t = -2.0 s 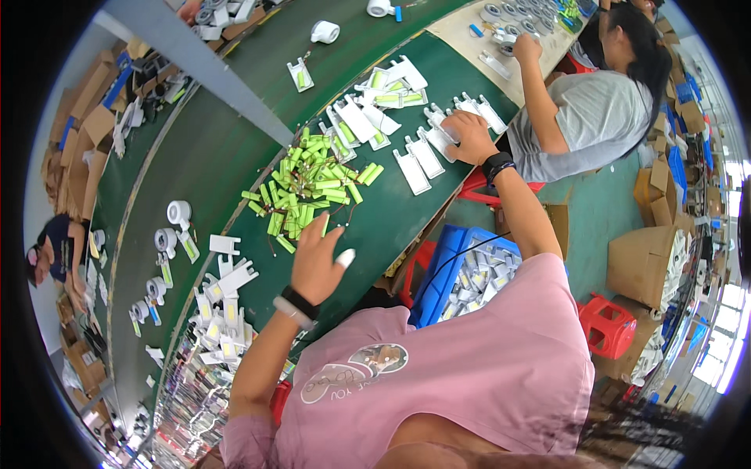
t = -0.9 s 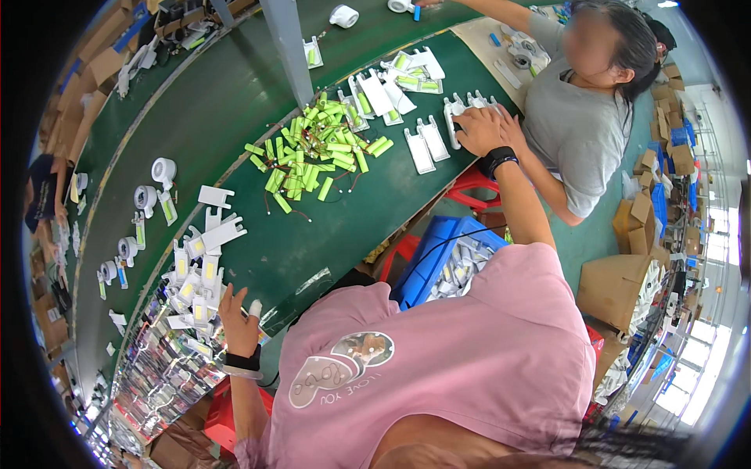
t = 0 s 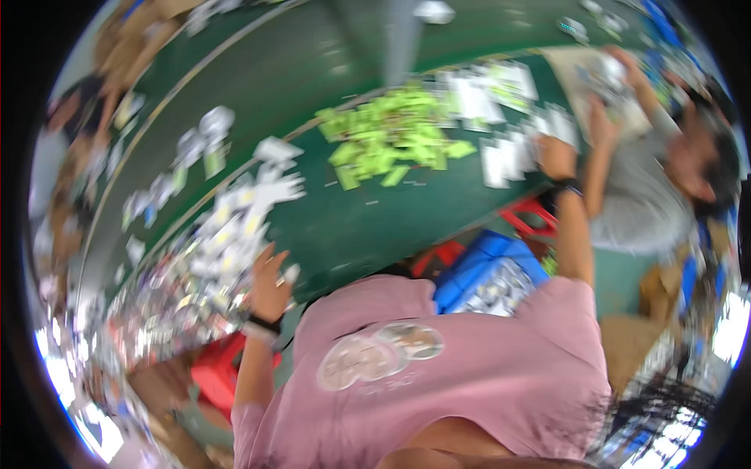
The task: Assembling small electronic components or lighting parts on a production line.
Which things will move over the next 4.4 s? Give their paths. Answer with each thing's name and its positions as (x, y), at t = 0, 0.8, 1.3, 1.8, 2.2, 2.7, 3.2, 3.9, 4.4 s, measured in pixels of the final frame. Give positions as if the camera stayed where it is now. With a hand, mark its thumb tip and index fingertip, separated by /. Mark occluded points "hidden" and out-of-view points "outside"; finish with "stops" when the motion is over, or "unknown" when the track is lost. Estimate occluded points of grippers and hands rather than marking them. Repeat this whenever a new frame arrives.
white lamp assembly with green battery: (128, 215) (128, 215) (128, 215) (128, 215) (128, 215) (125, 220) (120, 233) (119, 319) (115, 336)
white LED panel cover: (120, 274) (120, 274) (120, 274) (124, 270) (129, 269) (180, 304) stops
pair of white LED panel covers: (135, 250) (135, 250) (135, 250) (130, 252) (127, 257) (140, 280) stops
left hand: (289, 276)/(284, 255) (174, 345)/(170, 337) (117, 309)/(113, 306) (129, 272)/(123, 262) (133, 275)/(132, 273) (130, 230)/(124, 224) (129, 237)/(125, 231) (126, 312)/(125, 298) (130, 333)/(122, 315)
right hand: (538, 142)/(540, 146) (527, 153)/(533, 148) (223, 291)/(223, 280) (138, 262)/(131, 242) (141, 257)/(134, 248) (139, 254)/(140, 249) (128, 238)/(135, 235) (125, 310)/(120, 308) (127, 327)/(122, 328)

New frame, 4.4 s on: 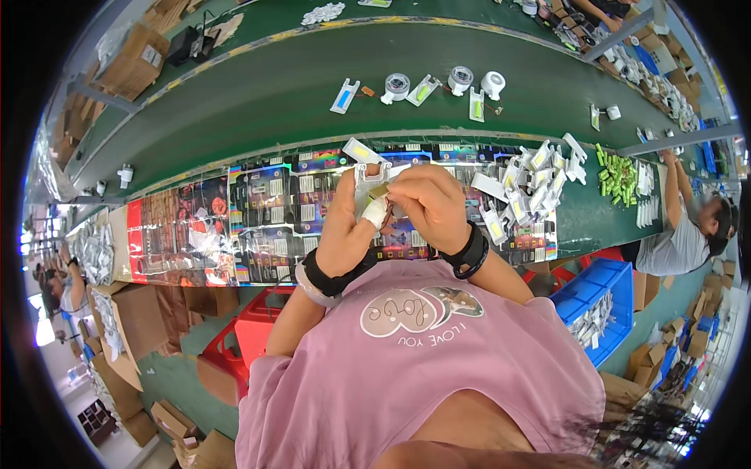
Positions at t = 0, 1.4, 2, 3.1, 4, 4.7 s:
white lamp assembly with green battery: (371, 191) (334, 179) (308, 155) (195, 93) stops
white lamp assembly with blue battery: (344, 97) (344, 97) (344, 97) (325, 122) (322, 167) (325, 159)
left hand: (381, 208)/(378, 170) (359, 198)/(356, 168) (328, 173)/(336, 158) (338, 132)/(339, 124) (340, 179)/(335, 148) (337, 174)/(338, 146)
right hand: (392, 195)/(393, 189) (369, 194)/(364, 185) (341, 174)/(338, 171) (342, 120)/(335, 104) (350, 172)/(345, 161) (355, 172)/(346, 164)

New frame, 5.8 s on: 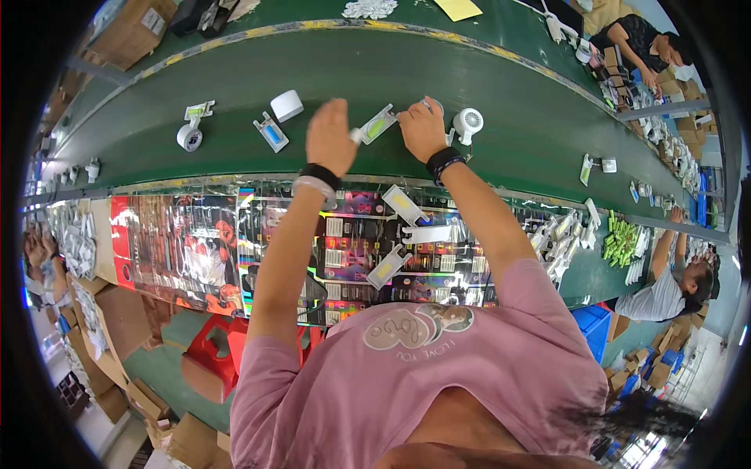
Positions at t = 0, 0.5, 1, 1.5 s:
white lamp assembly with green battery: (377, 125) (391, 172) (397, 257) (411, 270)
left hand: (353, 131)/(340, 100) (382, 184)/(387, 156) (396, 236)/(396, 210) (403, 257)/(409, 223)
right hand: (404, 126)/(404, 118) (418, 195)/(412, 190) (429, 230)/(433, 221) (426, 256)/(432, 253)

